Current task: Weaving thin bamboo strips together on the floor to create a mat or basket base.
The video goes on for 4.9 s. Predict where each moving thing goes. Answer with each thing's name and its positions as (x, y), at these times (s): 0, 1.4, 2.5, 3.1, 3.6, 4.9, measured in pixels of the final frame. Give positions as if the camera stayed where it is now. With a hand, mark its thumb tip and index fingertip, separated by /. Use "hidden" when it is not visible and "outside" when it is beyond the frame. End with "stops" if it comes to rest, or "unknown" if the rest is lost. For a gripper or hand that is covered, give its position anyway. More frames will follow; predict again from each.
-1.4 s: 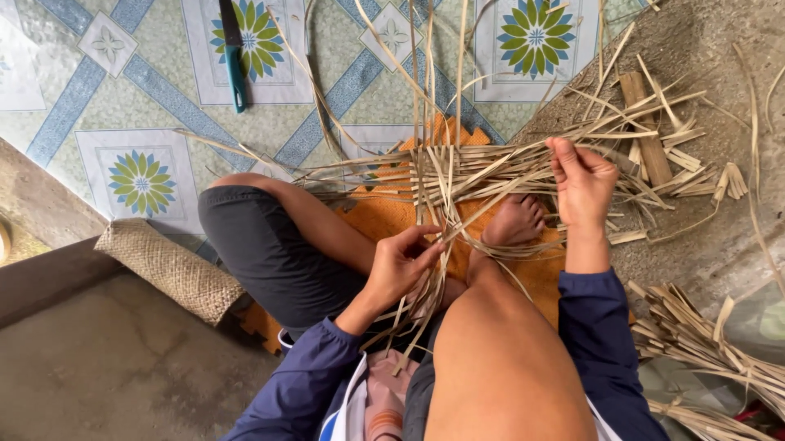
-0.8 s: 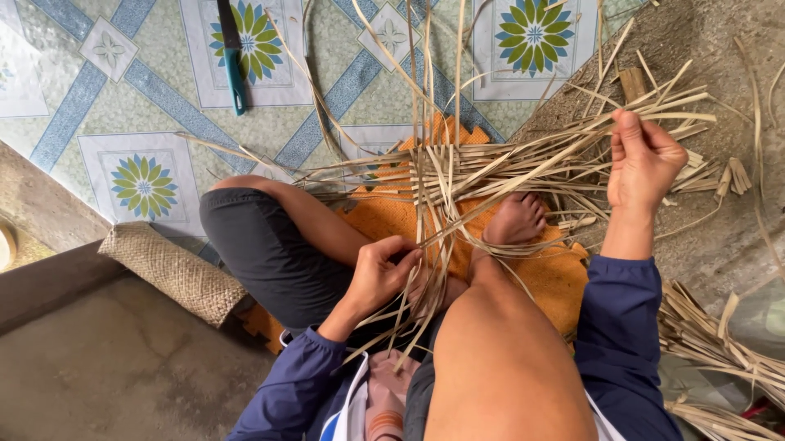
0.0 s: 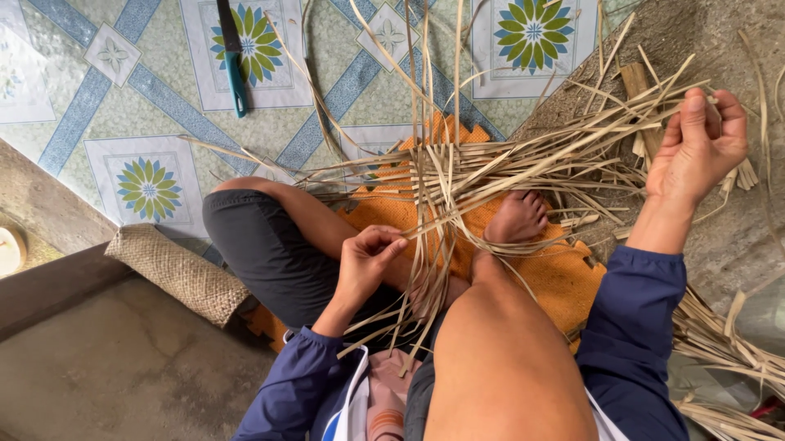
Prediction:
long thin bamboo strip: (546, 168) (561, 172) (466, 164) (437, 148) (448, 148) (438, 142)
left hand: (403, 245)/(403, 245) (406, 238)/(406, 230) (390, 158)/(399, 158) (438, 160)/(449, 139) (435, 152)/(437, 153) (426, 144)/(427, 146)
right hand: (697, 98)/(721, 94) (740, 83)/(739, 83) (544, 161)/(533, 170) (447, 162)/(447, 151) (458, 146)/(461, 144) (446, 158)/(443, 146)

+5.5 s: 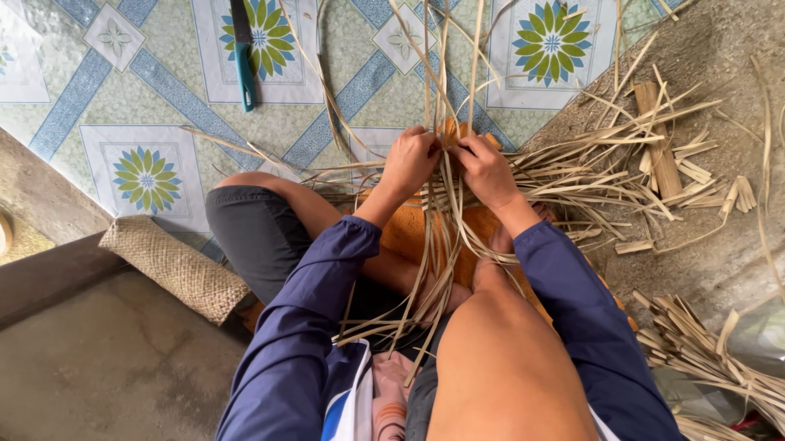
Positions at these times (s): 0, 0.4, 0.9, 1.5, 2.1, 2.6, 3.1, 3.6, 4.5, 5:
left hand: (436, 150)/(434, 151) (437, 153)/(435, 150) (436, 152)/(437, 152) (432, 139)/(431, 123) (434, 140)/(438, 138) (430, 147)/(433, 151) (442, 177)/(446, 165) (454, 163)/(449, 157) (452, 137)/(456, 125) (438, 144)/(445, 143)
right hand: (459, 150)/(449, 148) (451, 149)/(450, 145) (449, 157)/(449, 152) (445, 145)/(451, 141) (449, 147)/(448, 143) (448, 149)/(447, 143) (446, 142)/(451, 140) (445, 142)/(451, 141) (457, 144)/(457, 136) (459, 146)/(454, 138)

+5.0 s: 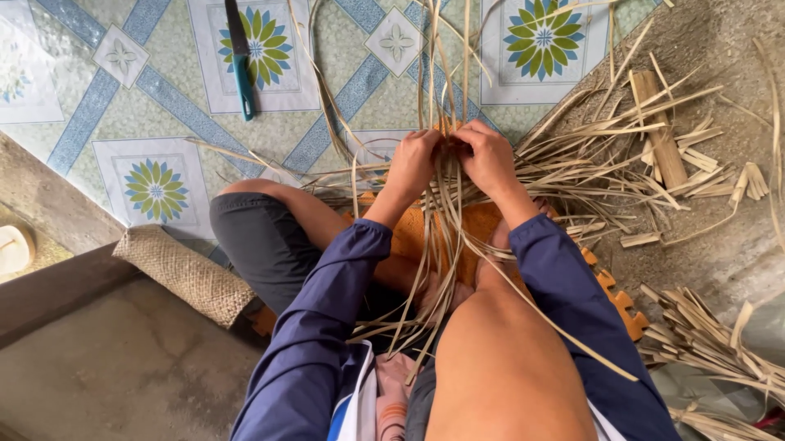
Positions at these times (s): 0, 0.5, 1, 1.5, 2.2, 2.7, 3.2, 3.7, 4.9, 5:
left hand: (435, 147)/(441, 145) (440, 154)/(448, 149) (443, 152)/(445, 146) (446, 151)/(441, 147) (441, 156)/(443, 156) (440, 179)/(448, 158) (454, 153)/(458, 149) (455, 142)/(455, 141) (460, 175)/(461, 153) (462, 173)/(462, 154)
right hand: (457, 147)/(451, 140) (464, 151)/(460, 152) (454, 169)/(460, 145) (453, 157)/(452, 154) (453, 142)/(453, 138) (444, 88)/(430, 105) (454, 120)/(455, 105) (464, 148)/(460, 135) (442, 72)/(443, 71) (457, 67)/(459, 64)

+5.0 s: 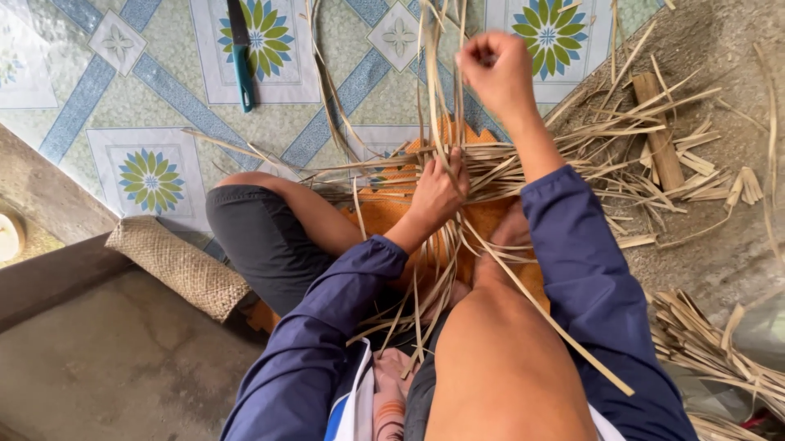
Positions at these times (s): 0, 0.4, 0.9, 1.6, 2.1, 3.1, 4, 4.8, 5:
left hand: (459, 175)/(459, 155) (464, 149)/(459, 127) (457, 144)/(460, 137) (459, 149)/(456, 150) (452, 186)/(456, 176) (422, 155)/(419, 154) stops
right hand: (456, 69)/(458, 66) (460, 117)/(465, 112) (465, 144)/(464, 134) (463, 147)/(464, 142) (454, 147)/(456, 143) (431, 169)/(434, 153) (437, 154)/(436, 144) (424, 170)/(427, 152) (426, 164)/(423, 157)

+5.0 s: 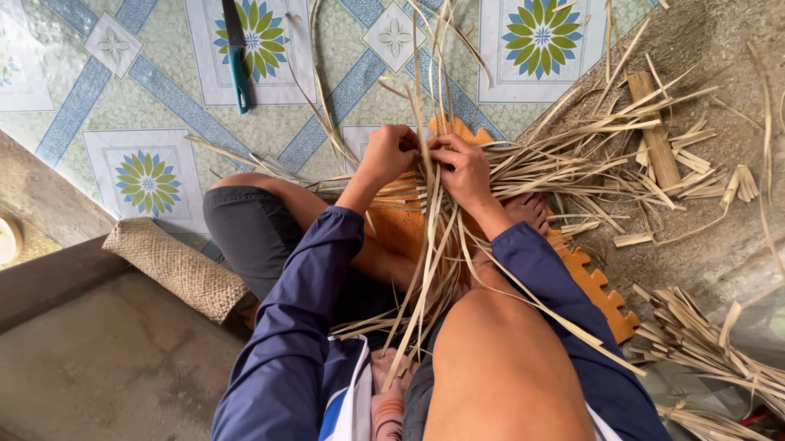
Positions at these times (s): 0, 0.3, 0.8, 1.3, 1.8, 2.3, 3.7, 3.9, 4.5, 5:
partly woven bamboo mat: (438, 183) (438, 182) (438, 181) (436, 181) (436, 180) (434, 179) (442, 170) (439, 169) (428, 175) (418, 177)
left hand: (418, 155)/(418, 147) (415, 159)/(421, 151) (415, 156)/(419, 150) (419, 163)/(416, 142) (416, 159)/(417, 156) (417, 160)/(419, 154) (458, 188)/(448, 145) (476, 224)/(472, 178) (400, 157)/(392, 148) (395, 166)/(390, 155)
right hand: (424, 161)/(422, 154) (430, 150)/(426, 147) (424, 155)/(427, 143) (422, 159)/(426, 144) (422, 159)/(427, 144) (426, 162)/(427, 137) (460, 185)/(458, 179) (492, 183)/(491, 175) (431, 170)/(427, 165) (406, 162)/(405, 156)

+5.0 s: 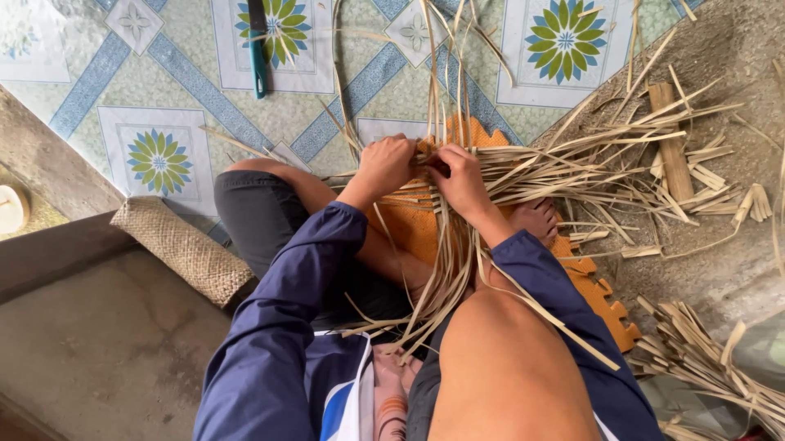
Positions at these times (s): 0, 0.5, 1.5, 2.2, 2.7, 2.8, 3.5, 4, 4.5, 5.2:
partly woven bamboo mat: (435, 184) (439, 185) (445, 182) (453, 181) (442, 185) (441, 187) (447, 186) (449, 182) (457, 183) (448, 184)
left hand: (413, 171)/(408, 159) (414, 159)/(410, 158) (435, 147)/(432, 144) (425, 146)/(427, 148) (393, 162)/(393, 164) (383, 168)/(382, 171) (429, 157)/(427, 152) (433, 161)/(426, 155) (430, 160)/(425, 155) (387, 190)/(394, 168)
right hand: (425, 168)/(425, 162) (432, 163)/(432, 154) (438, 154)/(438, 150) (564, 139)/(598, 146) (424, 170)/(423, 164) (424, 169)/(422, 162) (432, 163)/(436, 158) (452, 155)/(454, 148) (560, 154)/(557, 150) (428, 180)/(434, 142)

